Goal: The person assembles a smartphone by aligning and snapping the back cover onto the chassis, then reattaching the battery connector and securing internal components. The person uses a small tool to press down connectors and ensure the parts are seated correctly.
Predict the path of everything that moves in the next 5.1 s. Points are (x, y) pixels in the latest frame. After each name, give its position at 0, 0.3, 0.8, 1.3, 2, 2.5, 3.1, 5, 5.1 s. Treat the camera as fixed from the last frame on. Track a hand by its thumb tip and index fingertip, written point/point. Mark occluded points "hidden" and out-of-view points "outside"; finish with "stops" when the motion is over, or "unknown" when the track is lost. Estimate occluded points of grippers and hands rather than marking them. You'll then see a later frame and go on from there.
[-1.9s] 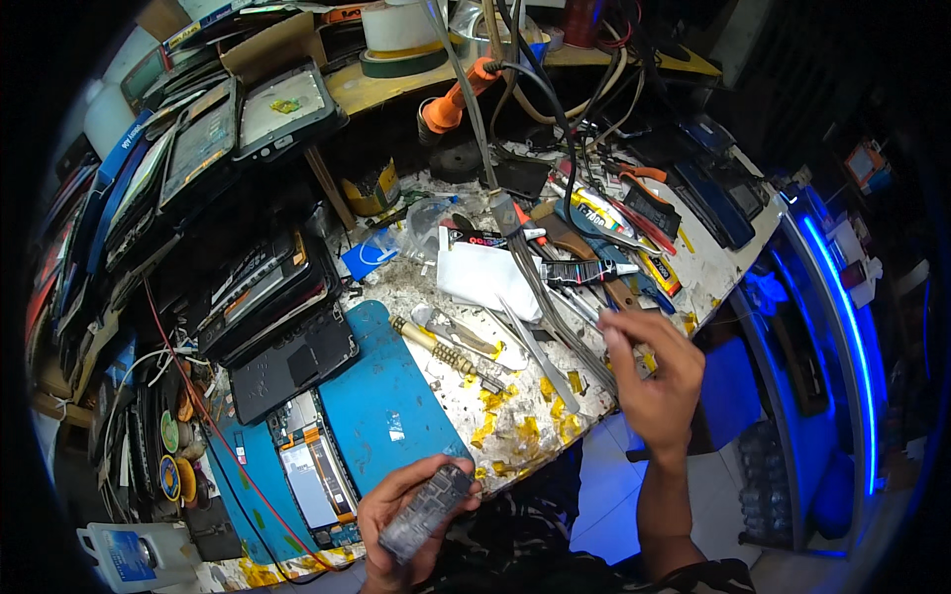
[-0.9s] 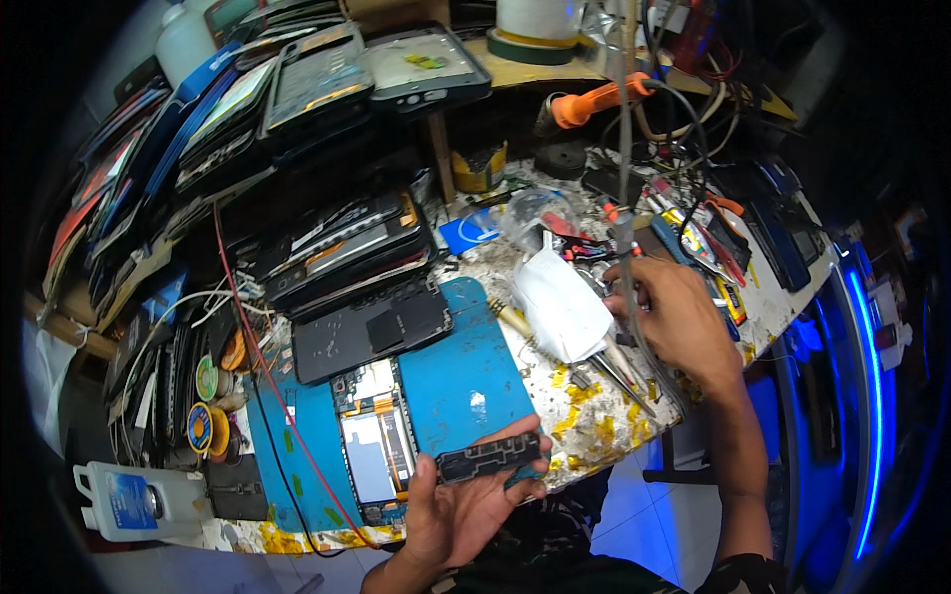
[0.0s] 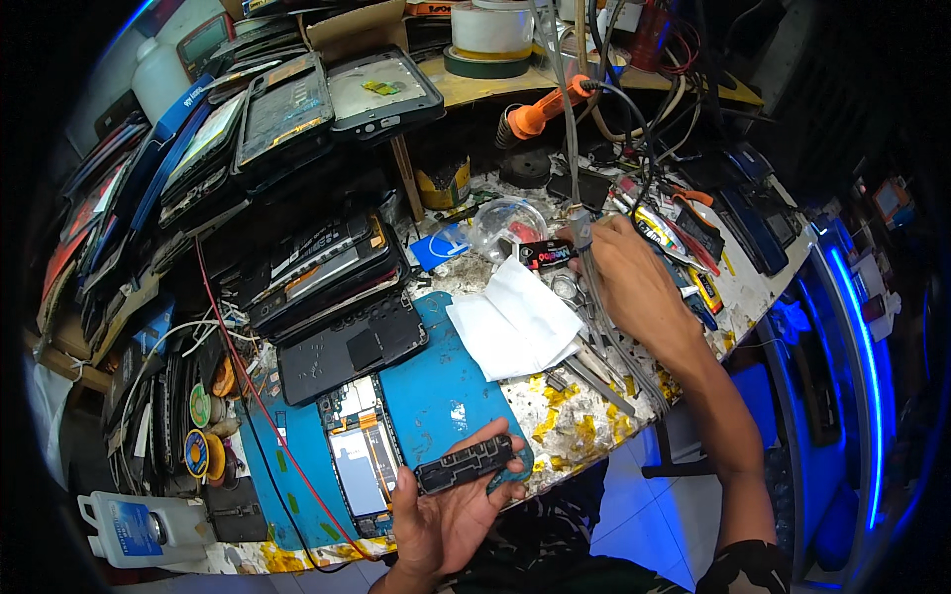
black plastic phone speaker cover: (464, 465) (461, 466) (455, 466) (457, 467) (471, 456) (493, 479) (549, 508) (531, 539) (525, 542)
white toothbrush: hidden hidden hidden (571, 336) (557, 419) (544, 477) (584, 507) (606, 425) (593, 470)
black and red glue tube: (545, 254) (599, 223) (621, 244) hidden hidden hidden hidden hidden hidden
left hand: (389, 458)/(492, 422) (383, 462)/(488, 423) (365, 463)/(472, 422) (372, 466)/(477, 422) (397, 452)/(502, 415) (442, 527)/(503, 420) (525, 586)/(538, 431) (454, 539)/(566, 498) (453, 544)/(561, 500)
right hand: (588, 259)/(582, 237) (613, 252)/(623, 233) (570, 364)/(589, 310) (596, 303)/(579, 271) (578, 305)/(567, 261) (578, 472)/(562, 462) (593, 508)/(595, 498) (601, 431)/(593, 436) (597, 426)/(589, 428)

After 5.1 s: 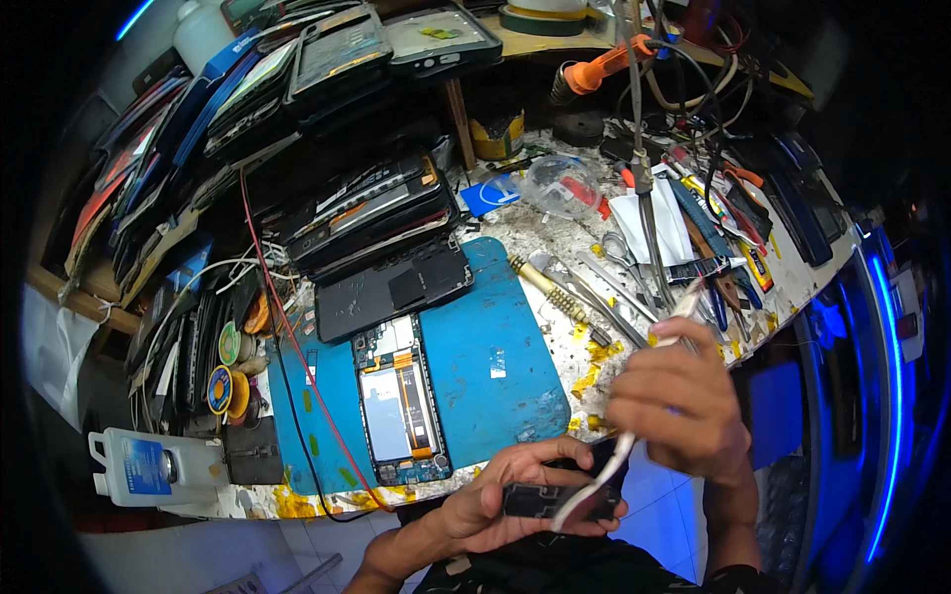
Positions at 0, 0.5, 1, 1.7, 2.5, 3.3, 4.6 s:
black plastic phone speaker cover: (553, 502) (538, 506) (547, 521) (552, 511) (552, 513) (382, 543) (395, 519)
white toothbrush: (632, 431) (647, 396) (667, 384) (608, 397) (624, 466) (560, 484) (613, 415)
left hand: (478, 493)/(593, 464) (453, 491)/(573, 463) (454, 511)/(579, 482) (458, 493)/(596, 459) (565, 560)/(465, 490) (431, 570)/(331, 537) (421, 574)/(357, 495)
right hand: (640, 385)/(632, 385) (630, 396)/(628, 397) (628, 384)/(628, 389) (583, 375)/(586, 387) (640, 435)/(625, 435) (597, 463)/(563, 454) (639, 422)/(630, 414)

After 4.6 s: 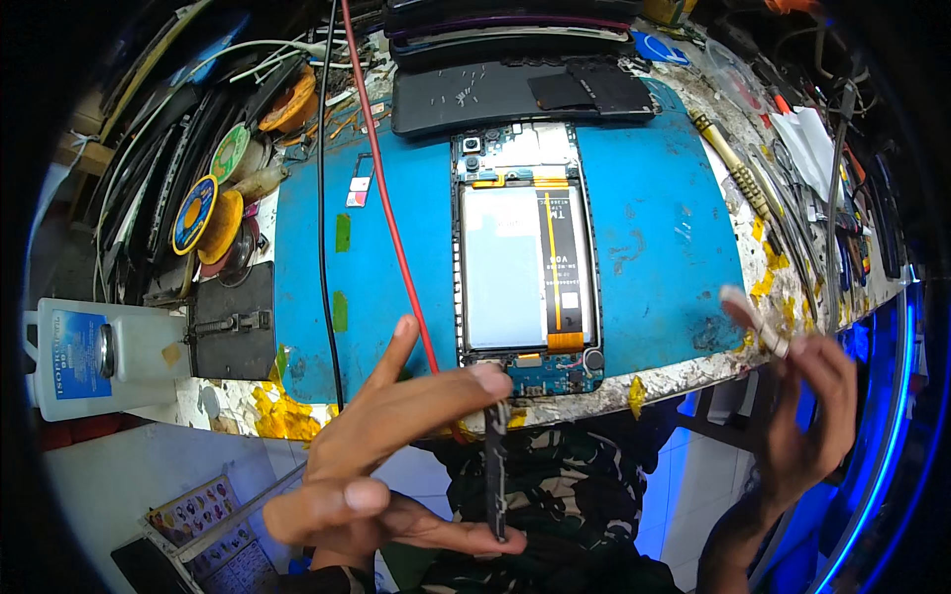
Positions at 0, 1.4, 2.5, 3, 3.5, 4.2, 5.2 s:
black plastic phone speaker cover: (496, 468) (447, 443) (467, 441) (468, 447) (526, 466) (524, 420) (566, 380)
white toothbrush: (774, 342) (786, 245) stops
left hand: (516, 558)/(436, 420) (505, 472)/(470, 407) (522, 482)/(499, 401) (517, 494)/(486, 401) (544, 514)/(469, 416) (519, 425)/(466, 337) (503, 452)/(483, 418)
right hand: (786, 358)/(795, 344) (582, 414)/(581, 360) (553, 443)/(552, 382) (547, 457)/(542, 381) (551, 510)/(554, 461) (597, 439)/(578, 418) (602, 417)/(596, 395)

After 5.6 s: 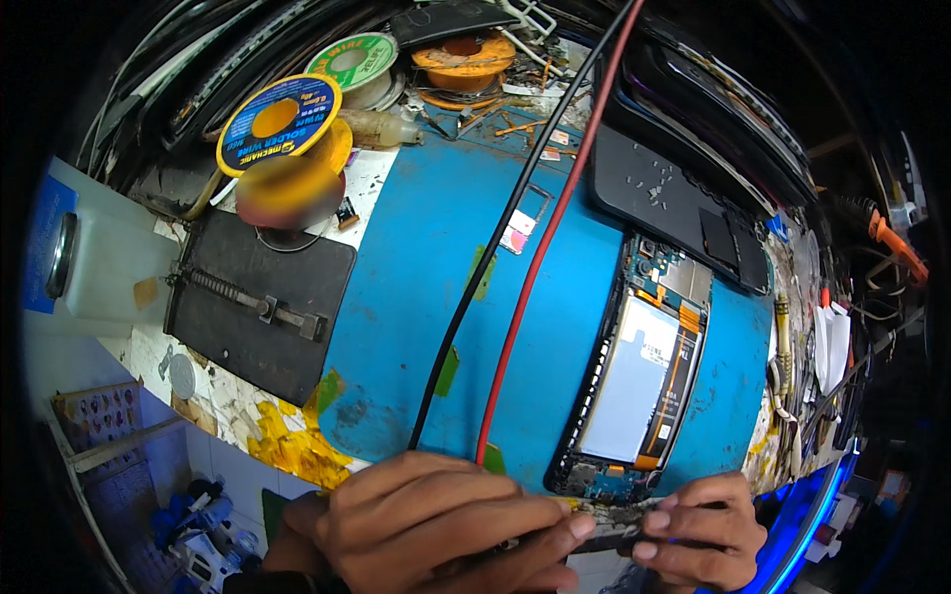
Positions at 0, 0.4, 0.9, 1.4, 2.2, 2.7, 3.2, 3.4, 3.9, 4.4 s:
black plastic phone speaker cover: (606, 532) (608, 574) (605, 525) (611, 484) (607, 484) (594, 486) (568, 485) (567, 484) (577, 471) (578, 467)
left hand: (549, 558)/(572, 533) (547, 585)/(580, 551) (532, 557)/(556, 504) (506, 537)/(528, 473) (533, 517)/(556, 493) (538, 569)/(548, 497) (498, 578)/(536, 499) (493, 579)/(532, 498) (542, 579)/(546, 483) (540, 522)/(485, 461)
right hand: (633, 550)/(636, 543) (595, 588)/(610, 578) (609, 538)/(615, 530) (615, 516)/(620, 507) (605, 514)/(617, 504) (612, 527)/(633, 509) (613, 516)/(624, 505) (624, 519)/(620, 510) (612, 520)/(628, 497) (570, 530)/(650, 499)

